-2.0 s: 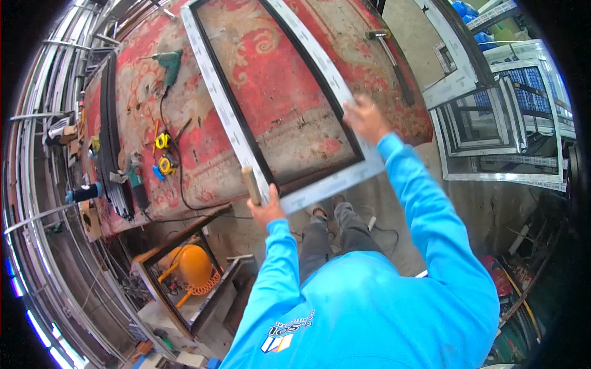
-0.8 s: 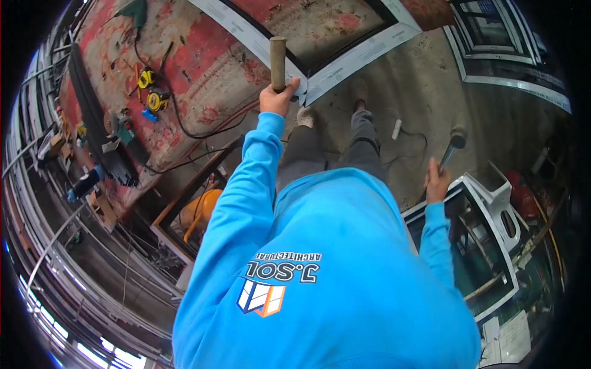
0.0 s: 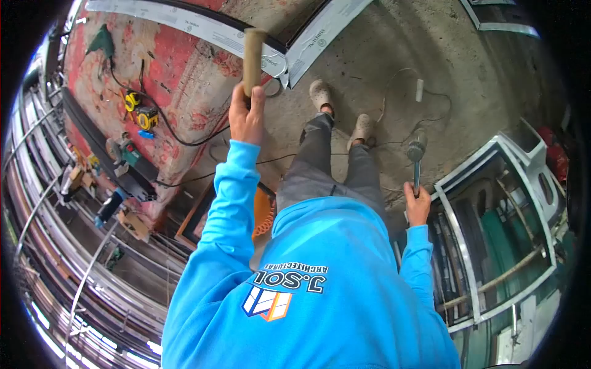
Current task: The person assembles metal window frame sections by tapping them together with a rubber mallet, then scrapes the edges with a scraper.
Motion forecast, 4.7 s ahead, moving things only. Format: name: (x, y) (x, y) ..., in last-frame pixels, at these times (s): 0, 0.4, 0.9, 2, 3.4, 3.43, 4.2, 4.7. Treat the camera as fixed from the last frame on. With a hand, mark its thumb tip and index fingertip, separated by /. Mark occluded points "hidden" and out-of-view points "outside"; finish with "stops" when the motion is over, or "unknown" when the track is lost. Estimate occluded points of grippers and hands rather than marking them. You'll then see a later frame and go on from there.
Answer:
rubber mallet with black grip: (416, 171) (425, 174) (419, 194) (421, 181) (418, 171) (417, 171) (406, 171) (405, 166)
wooden-handled scraper: (252, 69) (377, 131) (361, 96) (355, 78) (347, 119) (346, 121) (316, 130) (314, 133)
left hand: (267, 89)/(257, 85) (372, 142)/(374, 120) (361, 107)/(365, 89) (360, 90)/(356, 69) (343, 131)/(353, 114) (341, 132)/(352, 116) (311, 134)/(323, 127) (310, 132)/(319, 125)
right hand: (406, 183)/(408, 188) (407, 184)/(403, 185) (403, 200)/(396, 203) (407, 192)/(397, 189) (401, 172)/(391, 184) (399, 173)/(390, 185) (390, 179)/(380, 190) (392, 177)/(381, 188)

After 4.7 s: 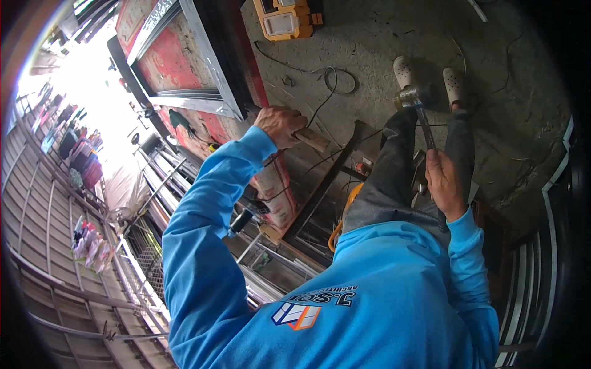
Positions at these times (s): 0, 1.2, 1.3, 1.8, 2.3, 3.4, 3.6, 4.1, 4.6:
rubber mallet with black grip: (424, 127) (432, 119) (435, 123) (482, 131) (408, 77) (289, 73) (280, 57) (283, 51) (295, 49)
wooden-handled scraper: (301, 134) (300, 101) (302, 83) outside outside (218, 5) (222, 5) outside outside
left hand: (298, 134)/(300, 124) (295, 108)/(307, 89) (296, 90)/(310, 66) outside outside (233, 4)/outside (234, 5)/outside outside outside
right hand: (431, 150)/(429, 171) (438, 146)/(438, 165) (439, 151)/(439, 172) (481, 161)/(472, 181) (409, 105)/(404, 126) (302, 91)/(311, 83) (289, 76)/(301, 76) (291, 67)/(304, 69) (307, 55)/(319, 60)

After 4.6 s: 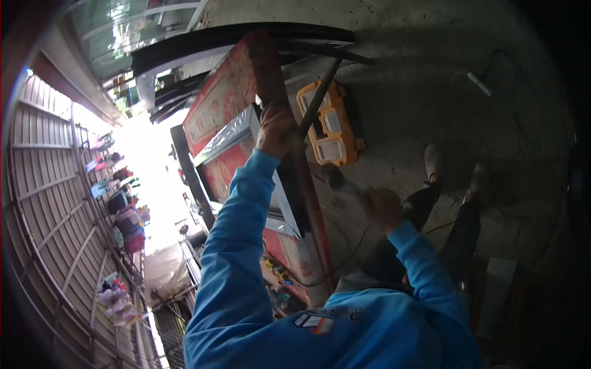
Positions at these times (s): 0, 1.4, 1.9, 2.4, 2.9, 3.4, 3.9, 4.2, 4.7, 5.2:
rubber mallet with black grip: (349, 189) (438, 192) (445, 192) (444, 192) (458, 186) (457, 185) (457, 181) (468, 183) (467, 177) (461, 185)
wooden-handled scraper: (282, 134) (277, 75) (251, 77) (262, 76) (253, 82) (236, 81) (245, 79) (246, 84) (248, 85) (300, 120)
left hand: (298, 136)/(296, 128) (289, 87)/(288, 81) (269, 79)/(264, 76) (275, 89)/(272, 85) (272, 84)/(267, 84) (257, 83)/(250, 82) (257, 84)/(245, 81) (260, 87)/(256, 88) (260, 92)/(256, 92) (312, 123)/(309, 112)
right hand: (358, 195)/(368, 197) (441, 201)/(440, 212) (449, 204)/(449, 215) (447, 202)/(448, 210) (462, 198)/(462, 211) (460, 199)/(462, 209) (462, 194)/(464, 202) (473, 195)/(475, 205) (472, 186)/(476, 195) (469, 202)/(482, 208)

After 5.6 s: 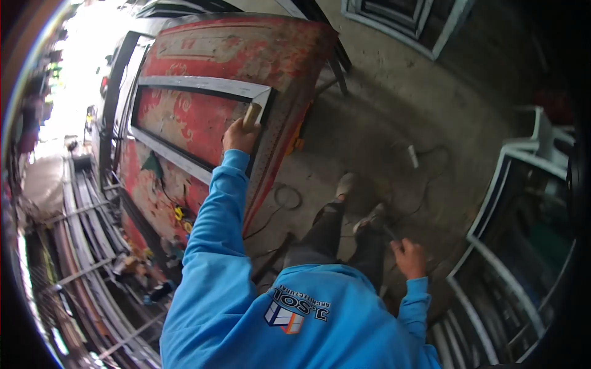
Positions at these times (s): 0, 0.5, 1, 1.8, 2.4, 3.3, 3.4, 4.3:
white and black rectangular window frame: (194, 125) (194, 125) (194, 125) (202, 126) (172, 129) (155, 115) (154, 113) (137, 101)
rubber mallet with black grip: (390, 233) (316, 128) (258, 49) stops
wooden-handled scraper: (249, 120) (276, 188) (246, 171) (324, 75) (254, 21) (198, 8) (202, 12) (328, 33)
left hand: (258, 125)/(248, 123) (282, 197)/(278, 189) (244, 182)/(245, 168) (270, 122)/(251, 115) (205, 90)/(205, 101) (160, 64)/(174, 89) (159, 63)/(172, 90) (138, 46)/(151, 58)
right hand: (392, 242)/(403, 249) (323, 149)/(323, 134) (259, 87)/(260, 78) (338, 79)/(345, 82) (285, 12)/(260, 8) outside/(202, 5) (225, 10)/(204, 10) (356, 34)/(337, 28)

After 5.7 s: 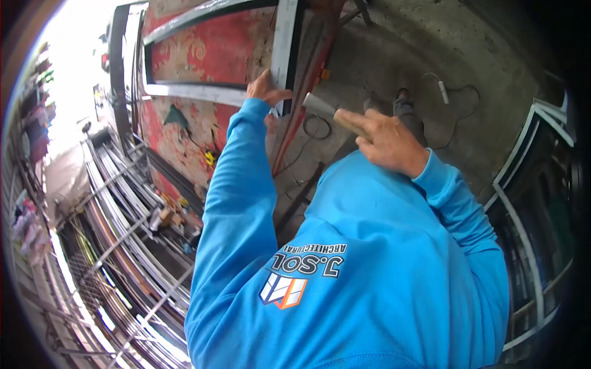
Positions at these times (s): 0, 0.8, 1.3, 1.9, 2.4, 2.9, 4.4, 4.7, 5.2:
white and black rectangular window frame: (217, 54) (211, 37) (221, 42) (233, 70) (235, 74) (244, 81) (234, 100) (228, 126) (224, 129)
wooden-handled scraper: (338, 114) (313, 126) (331, 132) (428, 137) (375, 69) (333, 72) (267, 50) (261, 92) (246, 108)
left hand: (291, 94)/(274, 76) (264, 63)/(260, 55) (277, 66)/(273, 67) (310, 114)/(299, 111) (278, 132)/(268, 130) (277, 120)/(260, 127) (314, 126)/(298, 110) (295, 165)/(278, 178) (295, 146)/(304, 163)
right hand: (365, 140)/(343, 113) (333, 156)/(314, 126) (350, 152)/(337, 125) (432, 158)/(436, 131) (381, 81)/(386, 78) (335, 87)/(348, 71) (276, 56)/(277, 45) (267, 90)/(262, 83) (252, 102)/(241, 103)

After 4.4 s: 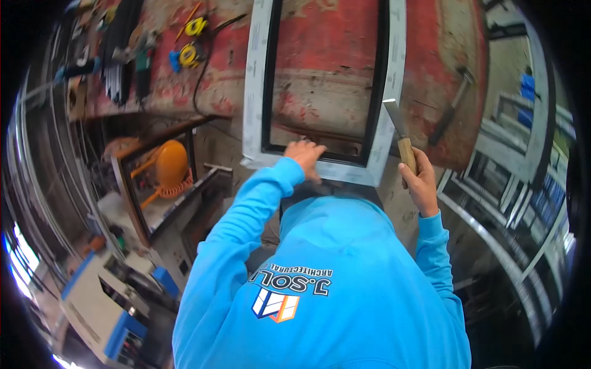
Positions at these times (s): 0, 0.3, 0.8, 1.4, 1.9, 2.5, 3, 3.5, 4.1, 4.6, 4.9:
white and black rectangular window frame: (325, 74) (285, 78) (277, 68) (268, 97) (263, 137) (251, 154) (251, 163) (248, 163) (252, 155) stops
wooden-handled scraper: (404, 141) (357, 141) (314, 90) (303, 144) (303, 154) (293, 166) (294, 171) (299, 176) (297, 172) (290, 181) (291, 182)
left hand: (318, 178)/(323, 147) (266, 174)/(240, 161) (281, 156)/(263, 163) (260, 160)/(254, 163) (274, 181)/(268, 183) (269, 185)/(260, 185) (255, 185)/(261, 183) (252, 186)/(260, 185) (254, 186)/(261, 183) (250, 182)/(253, 178) (241, 179)/(254, 178)
right hand: (401, 165)/(406, 149) (366, 161)/(366, 138) (328, 102)/(321, 84) (324, 141)/(299, 135) (315, 144)/(298, 153) (302, 153)/(289, 167) (303, 156)/(289, 174) (305, 168)/(294, 175) (301, 164)/(296, 162) (297, 174)/(287, 178) (299, 176)/(288, 178)

